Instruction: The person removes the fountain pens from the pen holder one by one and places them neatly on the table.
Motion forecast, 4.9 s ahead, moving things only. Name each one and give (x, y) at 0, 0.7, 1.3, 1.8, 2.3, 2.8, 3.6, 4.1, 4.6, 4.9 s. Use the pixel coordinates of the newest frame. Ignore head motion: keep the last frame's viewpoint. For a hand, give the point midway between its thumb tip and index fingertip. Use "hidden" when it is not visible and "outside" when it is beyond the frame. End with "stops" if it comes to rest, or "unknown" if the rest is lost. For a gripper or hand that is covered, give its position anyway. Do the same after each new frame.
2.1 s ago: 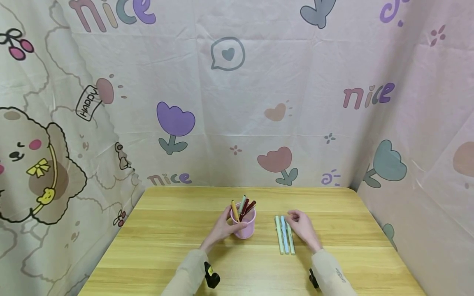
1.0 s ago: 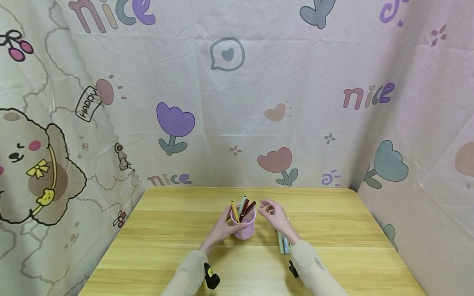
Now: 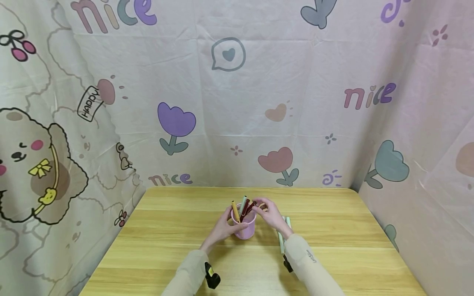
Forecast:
dark red fountain pen: (249, 210) (249, 211) (252, 211) (258, 206) (264, 200) (275, 195) (291, 200) (299, 209) (300, 219) (301, 225)
right hand: (248, 206) (249, 208) (253, 205) (261, 197) (267, 193) (277, 192) (291, 192) (297, 198) (295, 211) (296, 216)

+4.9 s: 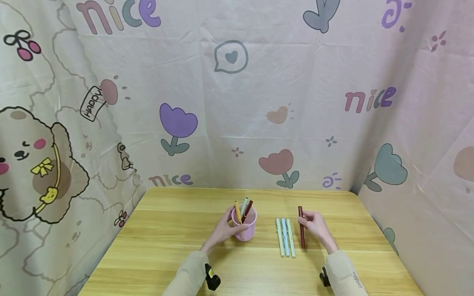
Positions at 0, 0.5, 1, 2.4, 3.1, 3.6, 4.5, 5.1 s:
dark red fountain pen: (301, 227) (302, 231) (301, 233) (299, 237) stops
right hand: (297, 218) (295, 223) (293, 225) stops

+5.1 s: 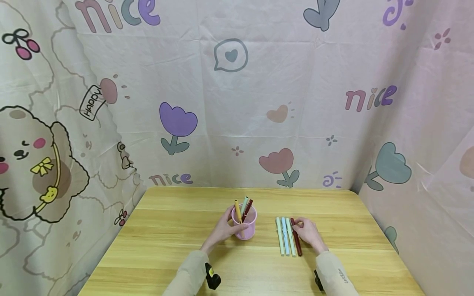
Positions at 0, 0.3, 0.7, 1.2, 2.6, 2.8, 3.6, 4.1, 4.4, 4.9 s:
dark red fountain pen: (247, 210) (247, 210) (247, 210) (247, 210) (247, 211) (247, 211) (251, 209) (257, 207) (263, 201) (277, 198)
right hand: (292, 227) (292, 227) (292, 221) (269, 212) (244, 208) (245, 210) (250, 207) (258, 202) (267, 197) (282, 194)

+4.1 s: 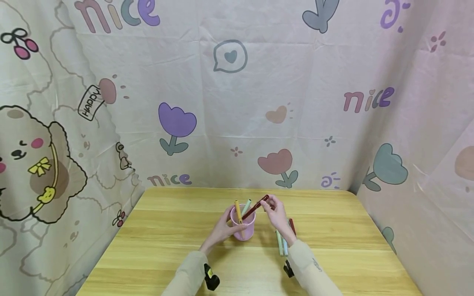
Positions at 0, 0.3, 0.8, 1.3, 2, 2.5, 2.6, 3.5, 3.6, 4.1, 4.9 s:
dark red fountain pen: (256, 207) (262, 202) (276, 199) (294, 202) (306, 213) (310, 221) (309, 223) (306, 233) (306, 233) (305, 235) (303, 236)
right hand: (257, 203) (266, 198) (281, 194) (296, 196) (306, 204) (307, 211) (307, 212) (300, 223) (300, 223) (297, 227) (296, 230)

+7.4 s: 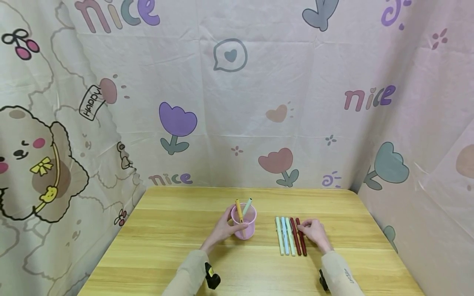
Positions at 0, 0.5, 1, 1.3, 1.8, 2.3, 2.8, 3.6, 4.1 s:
right hand: (297, 230) (297, 230) (297, 229) (296, 226) (285, 215) (268, 210) (256, 208) (245, 204) (243, 205)

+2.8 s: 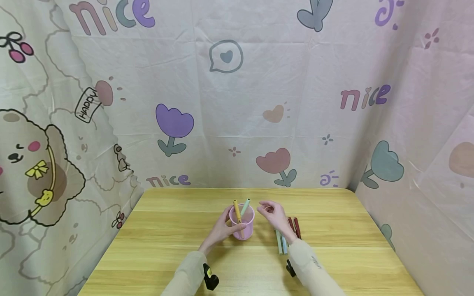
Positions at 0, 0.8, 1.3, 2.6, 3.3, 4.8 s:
mint green fountain pen: (245, 209) (245, 209) (245, 209) (254, 205) (270, 199) (310, 219)
right hand: (254, 208) (243, 205) (241, 205) (256, 198) (276, 194) (306, 213)

